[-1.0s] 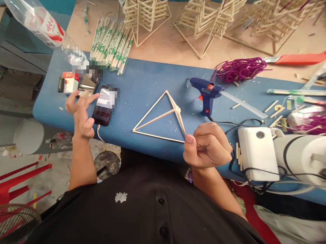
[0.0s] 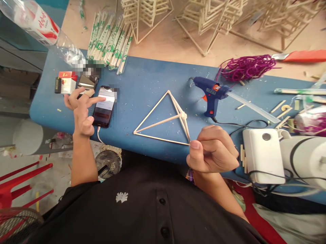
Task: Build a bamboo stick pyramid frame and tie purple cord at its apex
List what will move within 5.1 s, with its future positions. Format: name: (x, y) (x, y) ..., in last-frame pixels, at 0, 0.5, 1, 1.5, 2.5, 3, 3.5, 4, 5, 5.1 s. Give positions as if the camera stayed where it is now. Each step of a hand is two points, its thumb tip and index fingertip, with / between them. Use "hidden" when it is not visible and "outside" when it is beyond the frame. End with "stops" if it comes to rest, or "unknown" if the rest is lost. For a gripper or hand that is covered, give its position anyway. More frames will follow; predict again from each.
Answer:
bamboo stick pyramid frame: (168, 121) (168, 121) (168, 121) (168, 121) (173, 119) (174, 119) stops
left hand: (95, 116)/(95, 93) (94, 115)/(96, 92) (97, 122)/(103, 107) (85, 124)/(88, 106) (177, 121)/(182, 112) (179, 119)/(192, 111) (182, 119)/(194, 112) (179, 119)/(192, 111) (183, 120)/(193, 114) (183, 120)/(193, 114)
right hand: (192, 139)/(197, 154) (192, 140)/(197, 154) (193, 139)/(199, 153) (194, 139)/(199, 153) (184, 121)/(188, 119) (186, 119)/(186, 119) (186, 119)/(185, 119) (187, 119)/(186, 119) (189, 120)/(201, 113) (190, 120)/(197, 113)

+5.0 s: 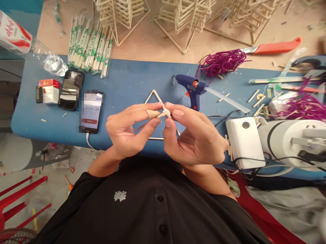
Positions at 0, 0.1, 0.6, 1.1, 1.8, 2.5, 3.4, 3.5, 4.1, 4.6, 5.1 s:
bamboo stick pyramid frame: (156, 120) (156, 120) (156, 120) (157, 120) (156, 122) (156, 121) (149, 121) (148, 119) (144, 114) (148, 112) (149, 113)
left hand: (162, 120)/(167, 114) (162, 120)/(167, 114) (161, 120)/(168, 114) (163, 120)/(168, 118) (133, 124)/(137, 113) (132, 136)/(128, 124) (131, 142)/(126, 133) (132, 145)/(127, 137) (147, 154)/(145, 145) (153, 155)/(157, 148) (129, 138)/(130, 134)
right hand: (168, 119)/(172, 113) (169, 119)/(169, 113) (166, 120)/(173, 109) (167, 121)/(179, 111) (188, 136)/(207, 116) (176, 141)/(180, 132) (175, 131)/(178, 122) (174, 126)/(182, 117) (166, 126)/(166, 110) (161, 113)/(158, 113) (162, 116)/(159, 116)

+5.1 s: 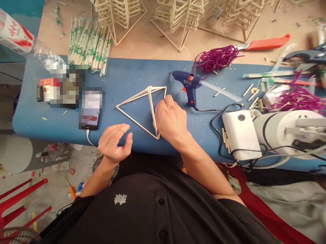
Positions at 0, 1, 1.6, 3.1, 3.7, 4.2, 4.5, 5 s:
bamboo stick pyramid frame: (147, 108) (152, 113) (160, 105) (154, 101) stops
blue hot glue gun: (188, 83) (188, 83) (229, 83) hidden (205, 110) (206, 109) (205, 109) (207, 107)
left hand: (128, 132)/(129, 128) (132, 122)/(124, 109) (146, 127)/(136, 127) (159, 121)/(156, 120) stops
right hand: (160, 111)/(157, 111) (179, 108)/(196, 90) (204, 95)/(201, 92) unknown

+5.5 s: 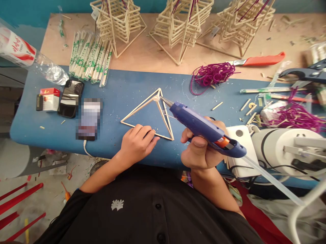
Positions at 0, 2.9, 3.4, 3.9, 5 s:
bamboo stick pyramid frame: (152, 114) (150, 118) (146, 125) (146, 121) (147, 124)
blue hot glue gun: hidden hidden (213, 133) (212, 134) (213, 143)
left hand: (157, 136)/(154, 134) (145, 137)/(150, 138) (141, 146)/(139, 138) (150, 147)/(147, 147) (124, 132)/(129, 133)

